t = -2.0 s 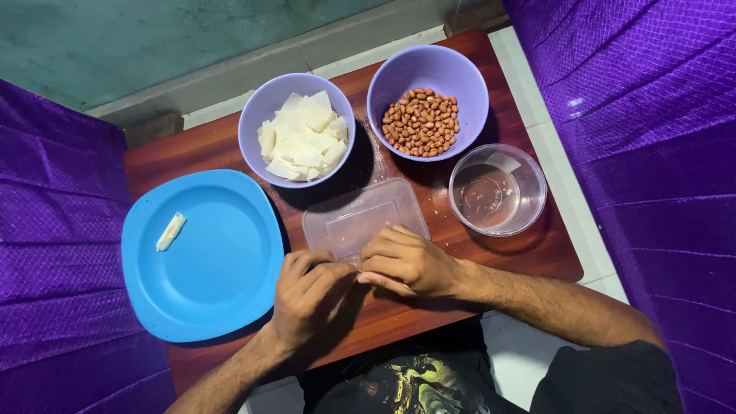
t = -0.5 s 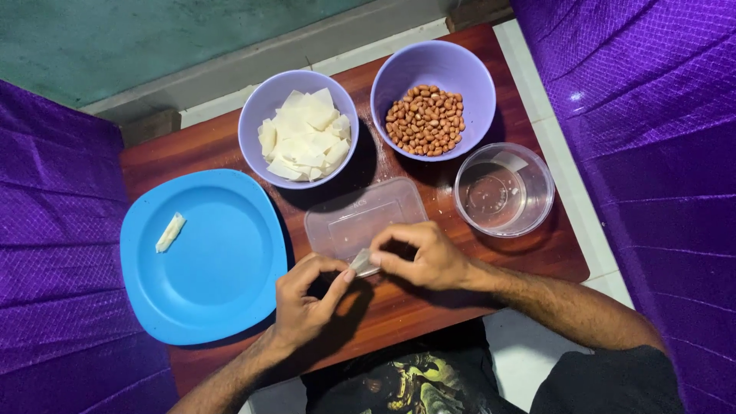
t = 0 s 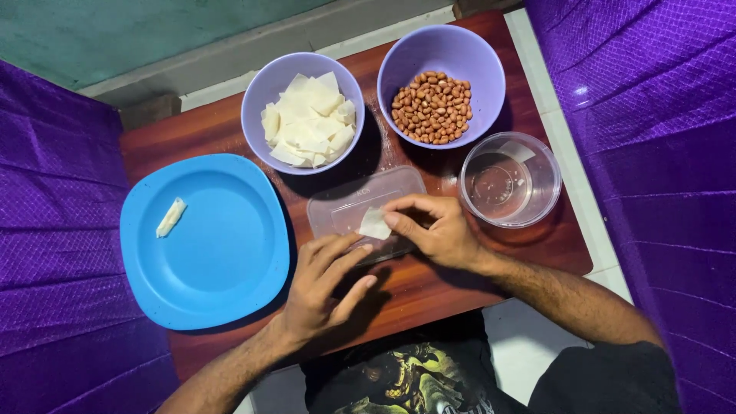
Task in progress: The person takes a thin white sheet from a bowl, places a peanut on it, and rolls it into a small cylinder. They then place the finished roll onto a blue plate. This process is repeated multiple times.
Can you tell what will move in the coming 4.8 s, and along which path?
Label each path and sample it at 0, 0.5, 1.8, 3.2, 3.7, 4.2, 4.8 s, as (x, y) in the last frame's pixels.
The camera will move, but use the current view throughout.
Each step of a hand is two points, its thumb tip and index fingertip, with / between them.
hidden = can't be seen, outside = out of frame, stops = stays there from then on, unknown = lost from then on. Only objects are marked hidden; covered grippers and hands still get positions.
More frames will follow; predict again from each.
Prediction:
thin white wrapper sheet: (375, 224) (364, 235) (368, 220) stops
left hand: (373, 275)/(371, 248) (377, 286)/(364, 238) (388, 282)/(372, 236) (418, 83)/(403, 86) (411, 86)/(403, 90) (427, 99)/(447, 85) (404, 76)/(396, 84)
right hand: (387, 215)/(380, 208) (373, 255)/(369, 237) (379, 235)/(382, 231) (447, 76)/(445, 78) (441, 81)/(433, 81) (474, 76)/(462, 74) (457, 103)/(456, 101)

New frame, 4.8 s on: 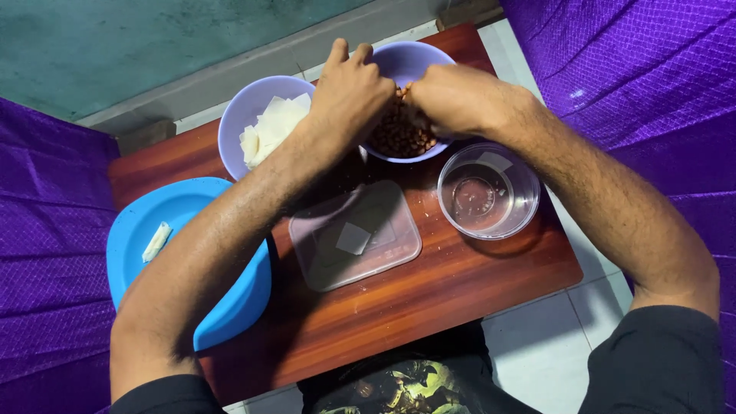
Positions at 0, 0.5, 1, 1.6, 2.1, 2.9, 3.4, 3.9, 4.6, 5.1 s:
left hand: (378, 94)/(371, 102) (359, 97)/(353, 99) (356, 142)/(348, 121) (354, 268)/(349, 255) (342, 256)/(339, 253) (339, 253)/(339, 252) (341, 251)/(340, 246) stops
right hand: (430, 118)/(430, 116) (402, 104)/(393, 97) (416, 101)/(414, 93) (360, 246)/(341, 241) (354, 248)/(349, 245) (352, 254)/(354, 249) (354, 245)/(355, 243) stops

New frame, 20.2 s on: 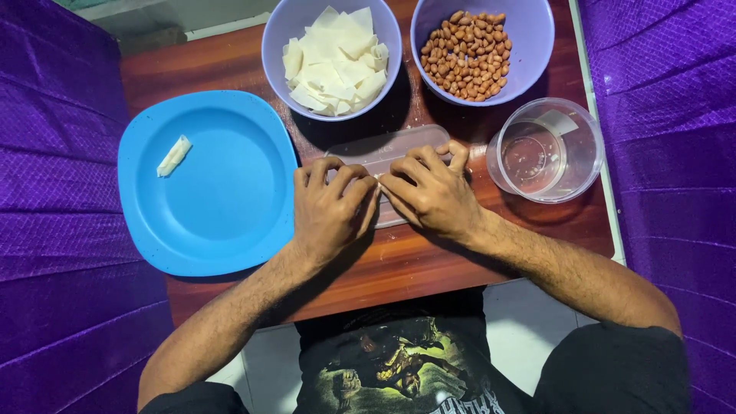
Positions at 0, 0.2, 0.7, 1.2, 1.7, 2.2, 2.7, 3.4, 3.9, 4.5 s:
thin white wrapper sheet: (378, 179) (379, 179) (379, 181) (376, 188) (373, 196) (367, 198) (369, 203) (375, 209) (377, 219) (373, 217)
left hand: (373, 184)/(373, 186) (373, 185)/(373, 186) (389, 202)/(390, 195) (388, 197)/(387, 187) (380, 203)/(374, 190) (373, 204)/(366, 195) (371, 209)/(370, 202) (375, 213)/(374, 206) (378, 228)/(375, 213) (378, 227)/(375, 214)
right hand: (384, 185)/(387, 183) (382, 185)/(387, 183) (392, 182)/(392, 178) (395, 191)/(391, 185) (391, 211)/(380, 192) (398, 206)/(382, 185) (487, 189)/(527, 156) (493, 216)/(537, 156) (403, 241)/(397, 234) (390, 231)/(392, 199)

